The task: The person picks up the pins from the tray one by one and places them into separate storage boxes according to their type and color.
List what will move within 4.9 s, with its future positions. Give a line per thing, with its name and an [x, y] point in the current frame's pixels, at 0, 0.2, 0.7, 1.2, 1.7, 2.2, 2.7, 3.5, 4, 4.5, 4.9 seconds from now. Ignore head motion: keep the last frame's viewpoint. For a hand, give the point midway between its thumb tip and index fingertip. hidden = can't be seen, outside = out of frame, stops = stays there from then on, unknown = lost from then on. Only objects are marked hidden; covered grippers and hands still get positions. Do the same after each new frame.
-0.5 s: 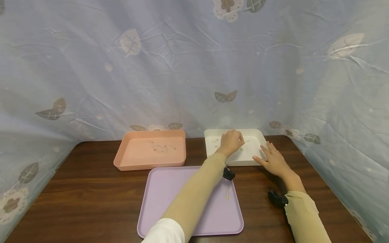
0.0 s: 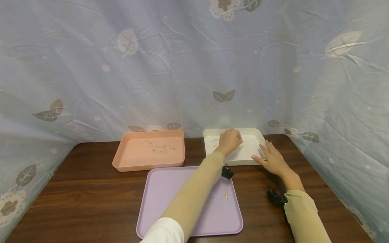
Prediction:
gold safety pin: [227, 194] [227, 194] [227, 194] [227, 194] [227, 194] [227, 194] [227, 194] [226, 195] [225, 195] [226, 192] [225, 181]

